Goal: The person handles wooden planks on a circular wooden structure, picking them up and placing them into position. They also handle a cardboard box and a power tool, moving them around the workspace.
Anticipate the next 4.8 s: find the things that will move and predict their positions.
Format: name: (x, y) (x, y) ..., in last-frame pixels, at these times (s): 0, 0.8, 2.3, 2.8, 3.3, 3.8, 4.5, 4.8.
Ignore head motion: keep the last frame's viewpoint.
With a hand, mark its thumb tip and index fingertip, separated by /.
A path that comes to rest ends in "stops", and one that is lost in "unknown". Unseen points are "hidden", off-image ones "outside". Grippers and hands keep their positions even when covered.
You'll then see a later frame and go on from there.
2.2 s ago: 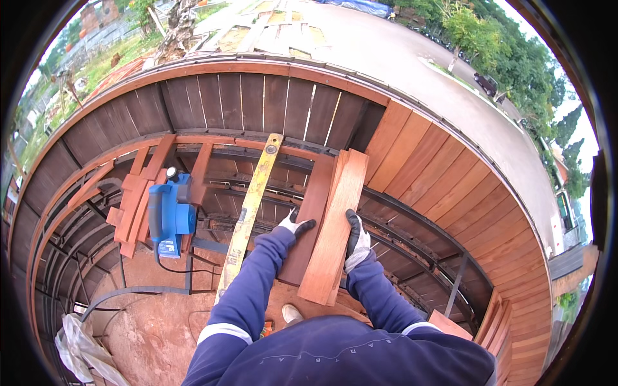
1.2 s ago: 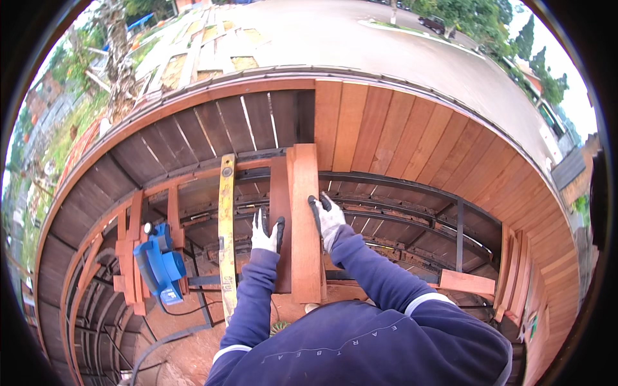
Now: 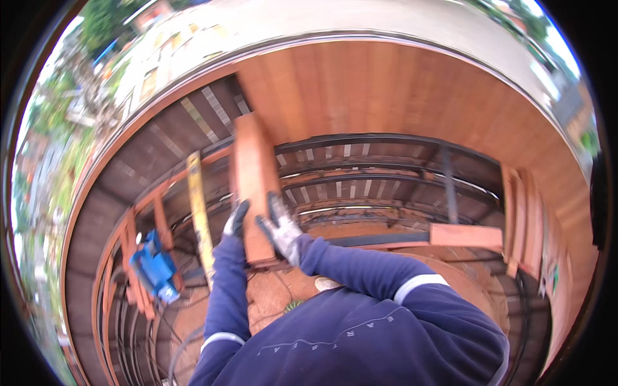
bundle of reddish wooden planks: hidden (546, 222) (532, 215) (529, 214) (529, 213) (531, 223) (545, 227) (552, 184)
left hand: (243, 204)/(252, 200) (503, 252)/(509, 229) (513, 256)/(517, 237) (518, 261)/(512, 236) (516, 264)/(512, 236) (522, 253)/(513, 230) (539, 224)/(536, 220) (551, 212)/(547, 192)
right hand: (259, 219)/(273, 196) (533, 260)/(532, 268) (529, 250)/(529, 249) (525, 257)/(522, 252) (514, 263)/(515, 257) (527, 266)/(521, 258) (532, 278)/(536, 258) (550, 242)/(544, 215)

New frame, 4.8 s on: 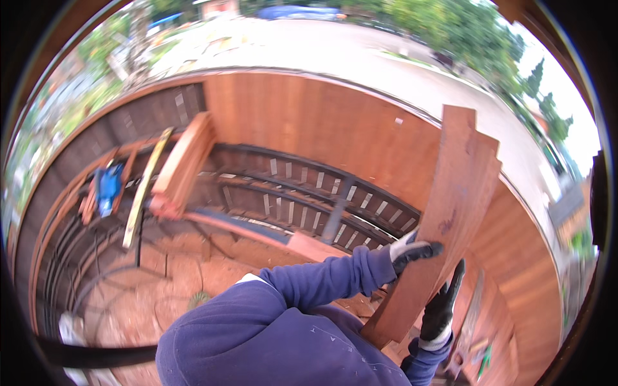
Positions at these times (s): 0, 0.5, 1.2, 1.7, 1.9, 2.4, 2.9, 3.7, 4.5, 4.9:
bundle of reddish wooden planks: (444, 217) (257, 181) (138, 170) (175, 160) (180, 161) (187, 160) (192, 159) (181, 153) (185, 156) (194, 159)
left hand: (434, 251)/(442, 232) (260, 202)/(246, 173) (129, 168)/(135, 162) (175, 142)/(184, 146) (179, 143)/(187, 146) (187, 143)/(195, 145) (189, 135)/(195, 132) (189, 151)/(197, 151) (195, 154)/(204, 159) (212, 165)/(215, 157)
right hand: (435, 297)/(448, 271) (273, 250)/(282, 189) (146, 184)/(153, 155) (227, 205)/(240, 194) (226, 208)/(239, 197) (184, 180)/(202, 175) (180, 174)/(198, 154) (159, 181)/(164, 160) (160, 179)/(165, 157) (166, 177)/(170, 153)

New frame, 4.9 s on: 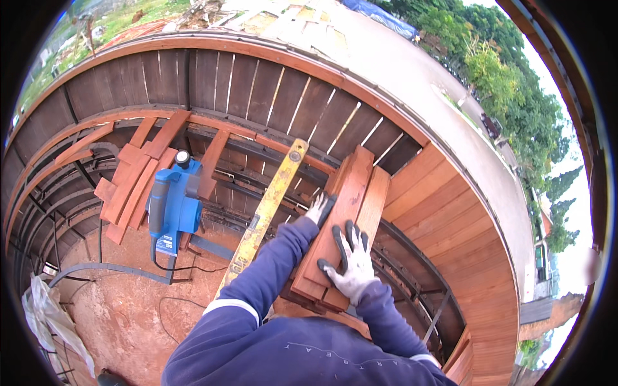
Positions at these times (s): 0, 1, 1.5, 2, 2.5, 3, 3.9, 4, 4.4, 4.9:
short pinkish wooden plank: (425, 356) (425, 356) (425, 356) (428, 359) (444, 339) (415, 338) hidden hidden hidden hidden
bundle of short wooden planks: hidden hidden (461, 373) (463, 370) (467, 355) (443, 345) (427, 341) (430, 336) (437, 343) (404, 332)
light orange wooden plank: hidden hidden (451, 366) (451, 366) (451, 366) (451, 366) (451, 366) (451, 366) (455, 362) (457, 312)
left hand: (326, 209)/(332, 198) (306, 218)/(306, 201) (340, 191)/(343, 174) (401, 352)/(417, 332) (415, 356)/(415, 335) (398, 344)/(405, 346) (386, 342)/(388, 337) (390, 348)/(391, 344) (409, 369)/(411, 349) (357, 352)/(347, 327)
right hand: (325, 264)/(340, 229) (325, 315)/(350, 271) (435, 364)/(451, 367) (450, 379)/(451, 375) (449, 377)/(455, 370) (431, 366)/(418, 355) (396, 378)/(407, 354) (400, 376)/(413, 353) (431, 371)/(446, 365) (445, 346)/(450, 332)

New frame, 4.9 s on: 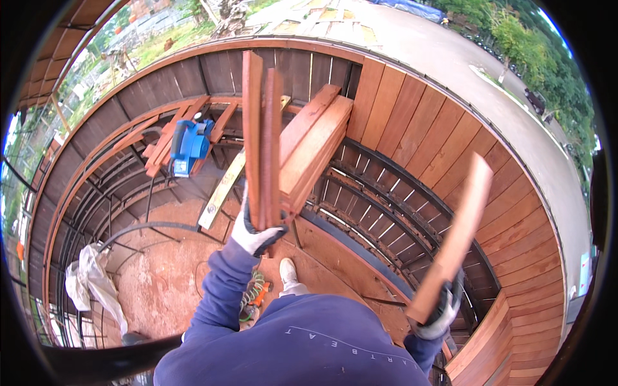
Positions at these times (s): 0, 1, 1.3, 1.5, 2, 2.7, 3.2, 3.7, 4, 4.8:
bundle of short wooden planks: (263, 145) (252, 111) (259, 105) (277, 127) (310, 146) (258, 132) (153, 121) (174, 132) hidden hidden
light orange wooden plank: (456, 236) (314, 146) (314, 146) (314, 146) (314, 146) (314, 146) (314, 146) (314, 146) (314, 146) hidden
left hand: (284, 230)/(270, 193) (239, 169)/(235, 131) (246, 157)/(258, 136) (262, 167)/(271, 145) (291, 196)/(314, 202) (273, 180)/(279, 176) (153, 143)/(149, 146) (162, 149)/(156, 152) (144, 149)/(131, 151) (458, 210)/(465, 203)
right hand: (448, 290)/(457, 274) (320, 184)/(337, 169) (349, 224)/(361, 213) (352, 223)/(364, 211) (329, 159)/(323, 156) (278, 140)/(284, 129) (377, 165)/(381, 161) (428, 243)/(432, 239) (412, 256)/(422, 256) outside

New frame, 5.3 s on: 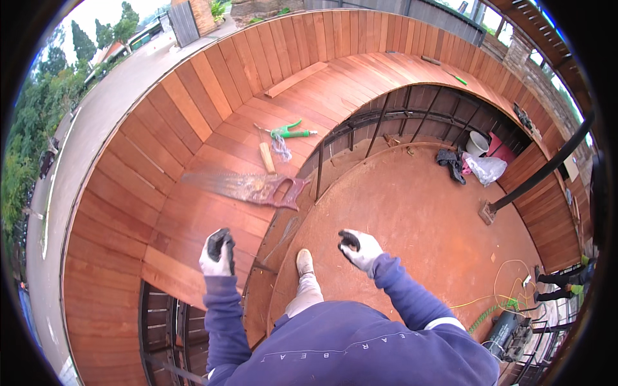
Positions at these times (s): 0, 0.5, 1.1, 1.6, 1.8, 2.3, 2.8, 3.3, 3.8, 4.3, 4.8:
green gun-shaped tool: (285, 134) (282, 136) (431, 204) (495, 244) (520, 255) (508, 317) (526, 336) (522, 340) (520, 341) (518, 348) (515, 348)
wooden-handled file: (266, 154) (260, 156) (403, 172) (479, 188) (500, 208) (527, 255) (505, 235) (533, 244) (530, 263) (518, 253) (527, 257)
left hand: (228, 239)/(225, 230) (270, 164)/(250, 148) (293, 91)/(284, 89) (480, 190)/(479, 188) (503, 209)/(500, 210) (527, 258)/(526, 258) (503, 238)/(502, 237) (531, 248)/(532, 245) (528, 267)/(527, 264) (516, 256)/(516, 254) (524, 261)/(524, 259)
right hand: (342, 247)/(343, 234) (296, 145)/(294, 136) (432, 211)/(430, 216) (488, 251)/(484, 248) (515, 258)/(511, 255) (503, 312)/(502, 313) (524, 333)/(520, 342) (521, 335)/(517, 344) (520, 335)/(515, 344) (519, 346)/(515, 354) (514, 345)/(511, 353)

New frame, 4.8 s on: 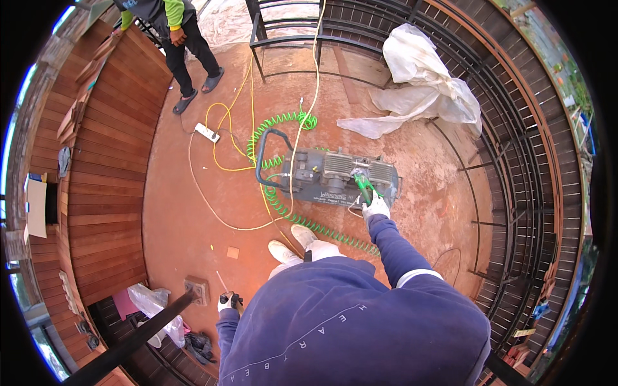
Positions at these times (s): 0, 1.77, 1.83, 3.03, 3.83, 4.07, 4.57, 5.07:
wooden-handled file: (227, 294) outside (214, 385) (93, 260) (52, 190) (33, 162) (27, 185) (30, 205)
left hand: (237, 296)/(231, 292) outside outside (137, 286)/(139, 284) (67, 249)/(64, 249) (71, 244)/(66, 249) (71, 244)/(68, 250) (65, 241)/(64, 246)
right hand: (364, 202)/(376, 190) (225, 383)/(229, 377) (217, 381)/(224, 374) (92, 263)/(96, 260) (53, 195)/(54, 191) (34, 168)/(35, 161) (24, 181)/(22, 176) (28, 204)/(27, 202)

